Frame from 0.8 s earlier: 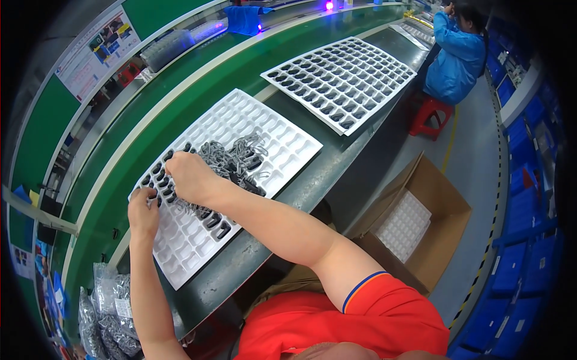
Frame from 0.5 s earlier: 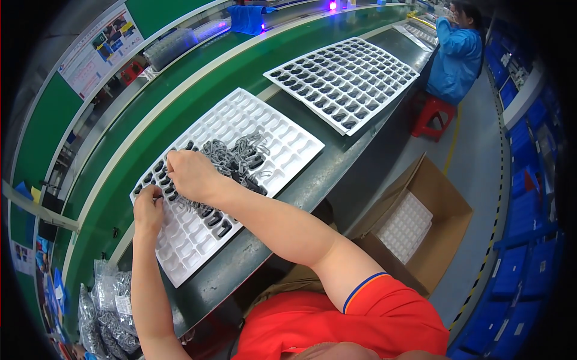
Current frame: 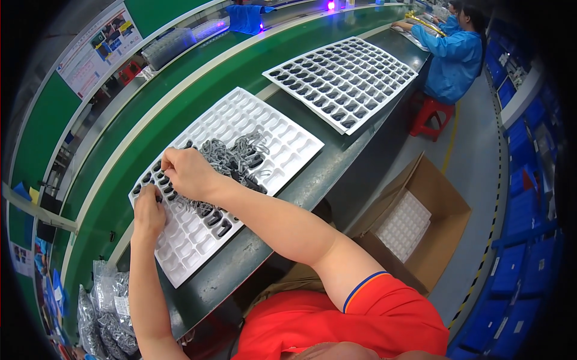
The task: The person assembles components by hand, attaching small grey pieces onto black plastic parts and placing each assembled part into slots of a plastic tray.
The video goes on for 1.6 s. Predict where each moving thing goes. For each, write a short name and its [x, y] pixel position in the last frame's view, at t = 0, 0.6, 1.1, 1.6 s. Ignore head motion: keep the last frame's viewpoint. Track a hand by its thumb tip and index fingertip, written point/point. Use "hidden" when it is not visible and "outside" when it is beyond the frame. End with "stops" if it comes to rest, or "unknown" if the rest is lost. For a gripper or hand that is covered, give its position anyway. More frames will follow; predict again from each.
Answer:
small grey piece: [163, 170] [157, 203] [161, 202] [163, 201]
right hand: [166, 171]/[169, 169] [161, 202]/[163, 200] [166, 205]/[167, 200] [167, 205]/[166, 198]

